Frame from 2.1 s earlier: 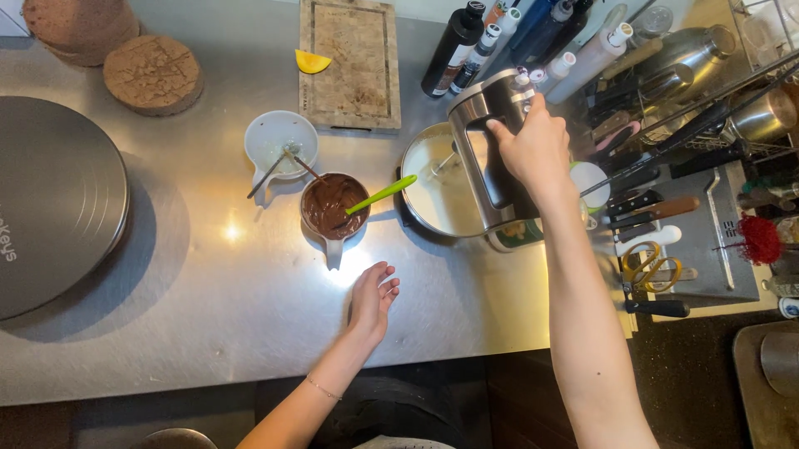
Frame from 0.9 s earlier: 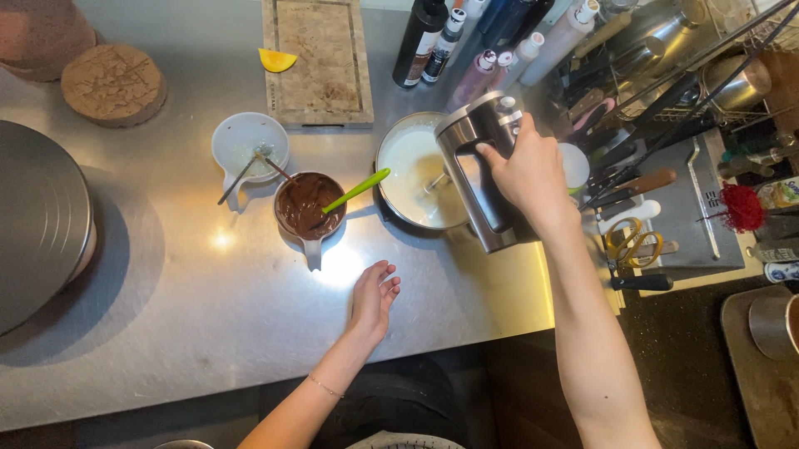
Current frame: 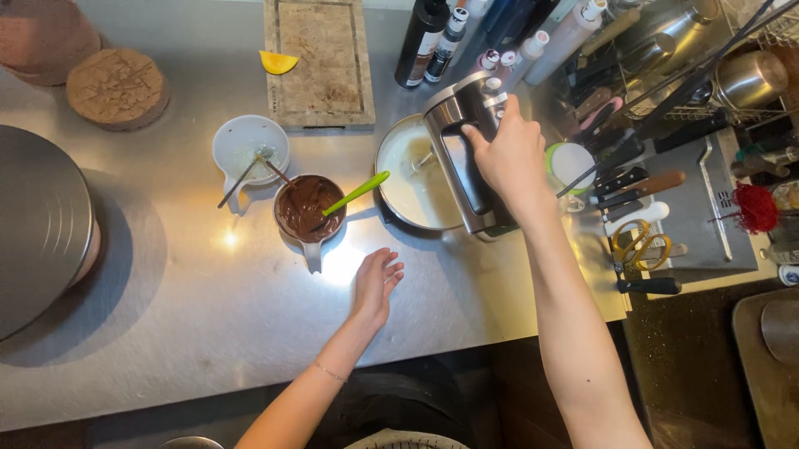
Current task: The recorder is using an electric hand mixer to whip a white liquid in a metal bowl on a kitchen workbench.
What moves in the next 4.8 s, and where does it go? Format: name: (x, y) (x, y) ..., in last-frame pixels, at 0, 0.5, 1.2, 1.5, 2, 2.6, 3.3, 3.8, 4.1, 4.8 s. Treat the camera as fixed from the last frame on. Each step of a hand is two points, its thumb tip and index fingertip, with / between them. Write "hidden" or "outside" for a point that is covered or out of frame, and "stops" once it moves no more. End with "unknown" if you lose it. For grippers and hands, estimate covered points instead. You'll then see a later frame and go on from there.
black and silver electric hand mixer: (472, 152) (483, 170) (479, 170) (467, 139) (488, 156) (482, 148) (469, 167) (483, 164) (470, 154) (476, 137)
left hand: (384, 253)/(388, 251) (406, 215)/(386, 206) stops
right hand: (466, 129)/(504, 105) (480, 147)/(517, 116) (473, 147)/(510, 115) (463, 117)/(498, 91) (482, 133)/(518, 106) (477, 124)/(513, 99) (466, 145)/(500, 112) (477, 140)/(514, 108) (466, 131)/(503, 102) (468, 119)/(503, 78)

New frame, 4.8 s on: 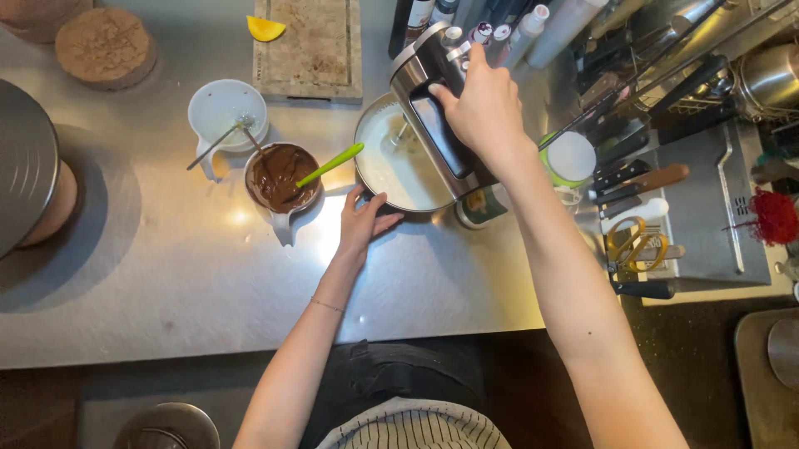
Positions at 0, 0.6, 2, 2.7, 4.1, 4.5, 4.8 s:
black and silver electric hand mixer: (443, 112) (453, 125) (476, 115) (466, 104) (471, 111) (465, 106) (464, 105)
right hand: (434, 92)/(474, 49) (445, 107)/(477, 59) (464, 91)/(505, 59) (453, 84)/(493, 48) (461, 92)/(503, 55) (455, 85)/(497, 48) (454, 83)/(495, 47)

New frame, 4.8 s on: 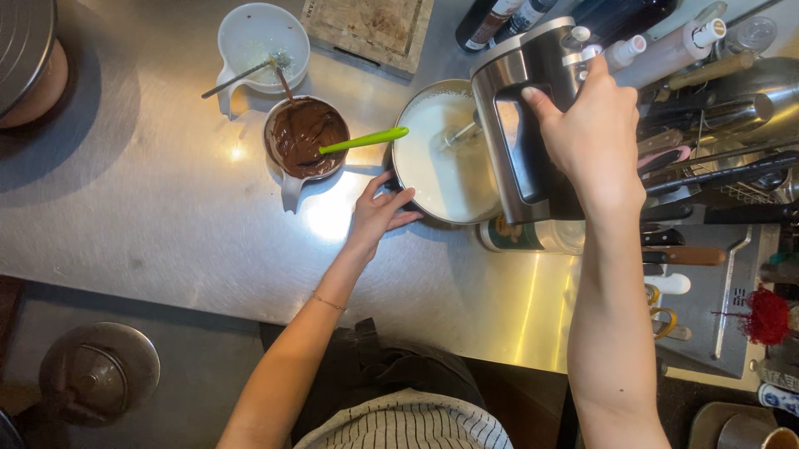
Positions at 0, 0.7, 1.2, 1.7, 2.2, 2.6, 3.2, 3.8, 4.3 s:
black and silver electric hand mixer: (528, 121) (522, 127) (522, 135) (513, 145) (518, 166) (527, 152) (520, 136) (512, 122) (527, 148)
right hand: (527, 93)/(585, 67) (520, 102)/(571, 77) (522, 109)/(566, 83) (514, 118)/(561, 92) (519, 144)/(565, 114) (527, 127)/(579, 96) (520, 107)/(569, 81) (510, 98)/(564, 69) (528, 123)/(582, 88)

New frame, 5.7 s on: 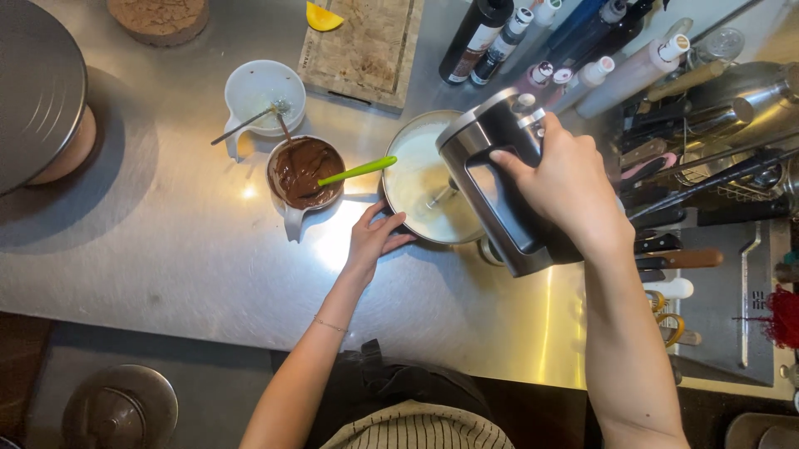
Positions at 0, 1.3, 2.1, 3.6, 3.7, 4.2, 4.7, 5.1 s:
black and silver electric hand mixer: (503, 181) (505, 157) (517, 190) (514, 180) (506, 177) (563, 181) (619, 189) (609, 189)
left hand: (402, 216)/(392, 201) (401, 215)/(392, 202) (400, 215)/(393, 202) (520, 111)/(521, 77) (512, 106)/(513, 67) (525, 273)/(502, 236) (575, 247)/(540, 200) (572, 247)/(531, 207)
right hand: (497, 155)/(536, 125) (499, 131)/(542, 86) (506, 162)/(539, 109) (493, 146)/(514, 113) (488, 143)/(509, 110) (547, 159)/(576, 119) (615, 173)/(639, 125) (605, 176)/(624, 123)

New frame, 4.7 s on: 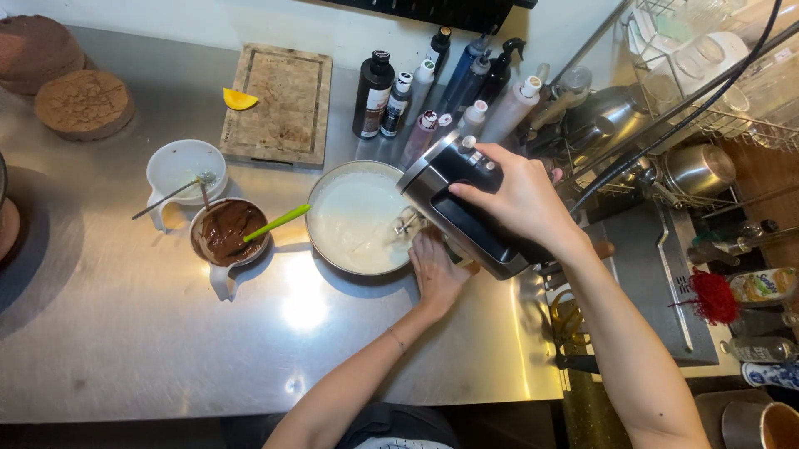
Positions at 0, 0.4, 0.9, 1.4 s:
left hand: (479, 264)/(437, 226) (476, 264)/(432, 234) (474, 266)/(427, 234) (355, 302)/(339, 271)
right hand: (456, 190)/(472, 148) (453, 194)/(462, 148) (441, 193)/(456, 145) (442, 201)/(455, 143)

